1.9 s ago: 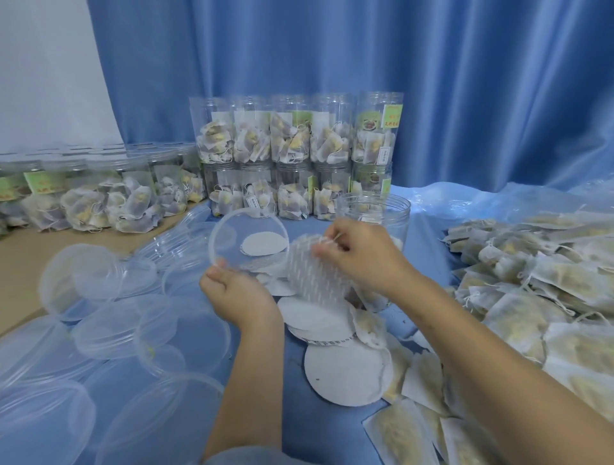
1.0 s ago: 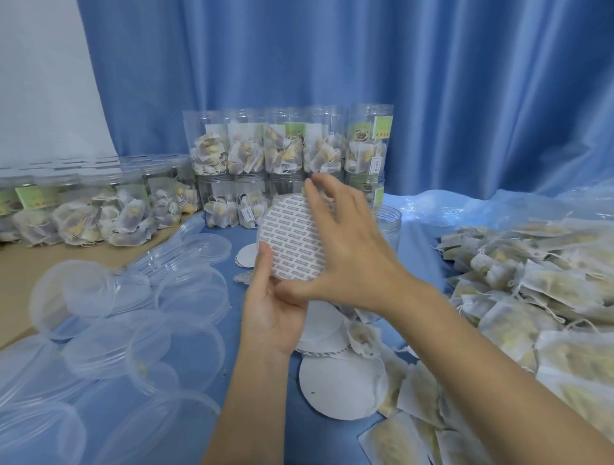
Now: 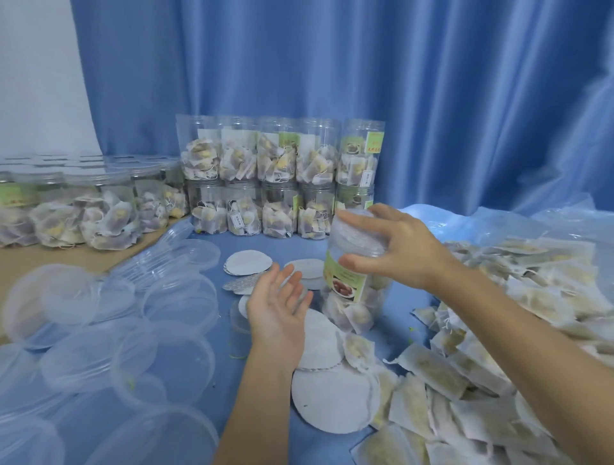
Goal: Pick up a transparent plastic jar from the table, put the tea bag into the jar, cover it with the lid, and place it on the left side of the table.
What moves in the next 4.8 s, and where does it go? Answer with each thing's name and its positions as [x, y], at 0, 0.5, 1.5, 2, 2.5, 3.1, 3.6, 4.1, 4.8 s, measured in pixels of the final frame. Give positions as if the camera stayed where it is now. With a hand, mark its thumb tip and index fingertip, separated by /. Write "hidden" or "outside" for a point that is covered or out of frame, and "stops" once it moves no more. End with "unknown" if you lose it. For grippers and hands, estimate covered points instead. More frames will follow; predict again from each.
clear jar with green label: [357, 276] [328, 256] [317, 269] [313, 258] [355, 225] [214, 193] outside outside outside
clear plastic lid: [365, 233] [376, 235] [361, 247] [342, 219] [361, 191] [227, 144] outside outside outside
round printed seal liner: [365, 230] [379, 234] [364, 245] [344, 215] [362, 187] [228, 139] outside outside outside
left hand: [279, 265]/[296, 264] [282, 253]/[292, 247] [260, 255]/[279, 258] [265, 251]/[299, 256] [388, 271]/[338, 217] [228, 244]/[187, 181] outside outside [208, 194]/[209, 174]
right hand: [340, 261]/[334, 211] [394, 234]/[373, 188] [354, 283]/[360, 200] [363, 275]/[401, 177] [358, 251]/[396, 190] [161, 210]/[227, 137] outside outside [195, 173]/[201, 172]

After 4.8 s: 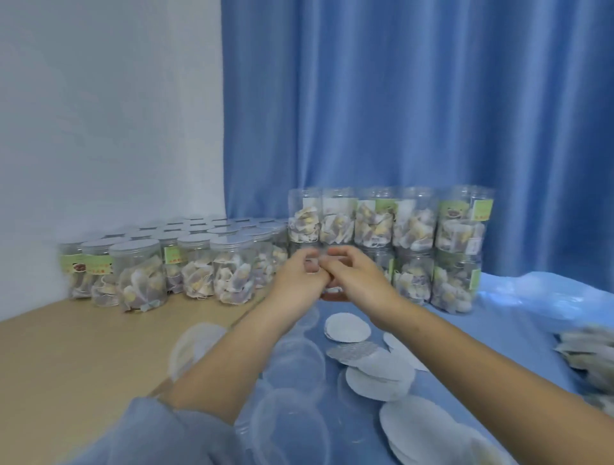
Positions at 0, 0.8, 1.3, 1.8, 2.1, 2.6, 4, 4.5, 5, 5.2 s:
clear jar with green label: [464, 221] [457, 222] [482, 217] [502, 371] [495, 363] stops
clear plastic lid: [289, 366] [289, 366] [289, 366] [289, 366] [289, 366] [289, 366] [289, 366] [289, 366] [342, 314] [381, 340]
round printed seal liner: hidden hidden hidden hidden hidden hidden hidden hidden [346, 302] [380, 324]
white tea bag: outside outside outside outside outside [490, 443] hidden hidden hidden hidden
left hand: [327, 275]/[325, 254] [448, 218]/[429, 202] [490, 255]/[446, 204] [526, 402]/[482, 325] [444, 382]/[448, 348] [387, 373]/[404, 360] [358, 376]/[346, 367] unknown
right hand: [318, 257]/[320, 254] [461, 207]/[486, 182] [499, 205]/[510, 191] [518, 359]/[534, 324] [529, 362]/[550, 366] [486, 436]/[475, 406] [362, 360]/[357, 359] unknown

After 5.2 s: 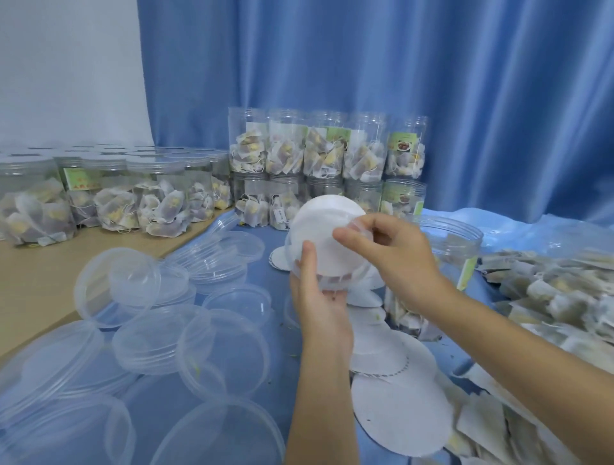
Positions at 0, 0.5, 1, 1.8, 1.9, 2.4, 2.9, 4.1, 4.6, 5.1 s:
clear jar with green label: [441, 268] [441, 268] [441, 268] [441, 268] [441, 268] [441, 268] [416, 239] [369, 264] [385, 261] [409, 204]
clear plastic lid: [329, 249] [341, 259] [343, 260] [419, 218] [442, 205] [434, 231] [490, 196] [437, 245] [404, 214] [427, 163]
round printed seal liner: [329, 233] [365, 221] [324, 261] [406, 219] [430, 206] [423, 230] [470, 195] [428, 244] [397, 210] [419, 161]
left hand: [312, 242]/[316, 241] [322, 248]/[344, 245] [319, 247]/[329, 234] [385, 249]/[409, 240] [377, 248]/[406, 240] [345, 255]/[372, 247] [361, 248]/[379, 242] [349, 258]/[351, 246] [330, 246]/[387, 264] [439, 230]/[399, 203]
right hand: [333, 229]/[342, 236] [399, 227]/[405, 206] [389, 233]/[349, 268] [385, 244]/[392, 180] [412, 218]/[418, 174] [413, 257]/[401, 204] [468, 201]/[489, 143] [442, 268]/[435, 198] [433, 279]/[425, 204] [453, 212]/[462, 168]

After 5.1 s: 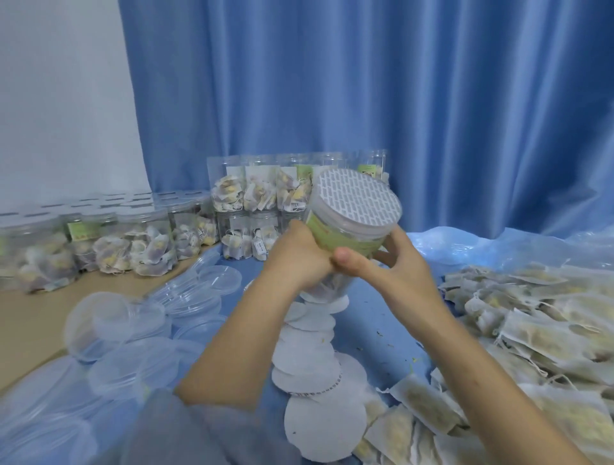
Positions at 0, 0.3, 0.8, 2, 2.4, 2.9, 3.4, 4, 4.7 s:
clear jar with green label: [343, 238] [265, 222] outside [89, 259] stops
clear plastic lid: [356, 202] [288, 193] [8, 230] [73, 224] stops
round printed seal liner: [358, 197] [290, 189] [8, 225] [73, 221] stops
clear jar with green label: [366, 229] [366, 229] [366, 229] [366, 229] [366, 229] [376, 236] [371, 235] [380, 285] [357, 303]
left hand: [350, 263]/[327, 240] [257, 274]/[248, 206] outside [182, 241]/[185, 216] [354, 240]/[362, 235] [375, 236]/[374, 212] [366, 239]/[357, 221] [388, 260]/[373, 251] [332, 324]/[317, 308]
right hand: [327, 255]/[357, 213] [233, 269]/[268, 216] outside [182, 229]/[174, 209] [351, 228]/[348, 220] [400, 246]/[395, 246] [395, 257]/[395, 255] [361, 280]/[383, 229] [366, 361]/[382, 337]

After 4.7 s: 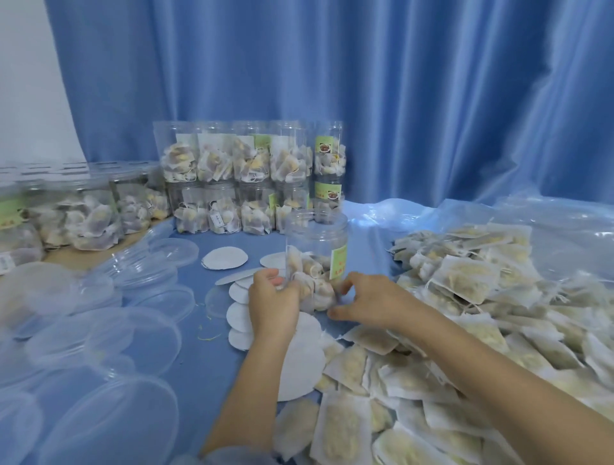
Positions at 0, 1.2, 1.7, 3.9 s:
clear plastic lid: [132, 345] [132, 345] [132, 345] [198, 254]
white tea bag: [372, 338] [367, 344] [347, 281] hidden
left hand: [292, 281]/[277, 269] [247, 294]/[249, 282] [236, 294]/[240, 281] [197, 266]/[204, 263]
right hand: [324, 311]/[339, 291] [328, 334]/[351, 328] [330, 254]/[329, 249] [189, 262]/[203, 242]

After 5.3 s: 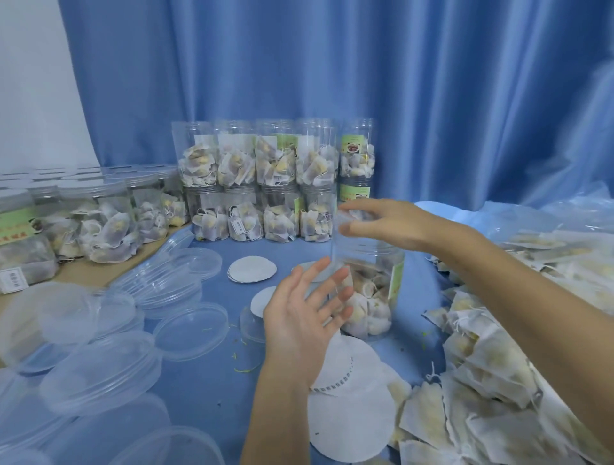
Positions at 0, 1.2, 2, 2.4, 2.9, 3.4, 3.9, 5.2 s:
clear jar with green label: [369, 286] [332, 253] [343, 255] [325, 230] [168, 228] outside [10, 247] hidden
clear plastic lid: [369, 228] [397, 246] [359, 205] [326, 184] [159, 160] outside outside hidden
round printed seal liner: [369, 225] [399, 246] [357, 201] [321, 179] [166, 157] outside [5, 200] hidden
left hand: [308, 268]/[335, 260] [318, 272]/[289, 247] [303, 260]/[335, 273] [354, 247]/[271, 205] [213, 281]/[154, 215] outside [32, 263]/outside [320, 132]/[306, 101]
right hand: [333, 229]/[333, 204] [413, 199]/[373, 203] [347, 263]/[347, 217] [322, 249]/[336, 193] [153, 260]/[224, 173] outside [10, 245]/[44, 229] [329, 133]/[329, 128]

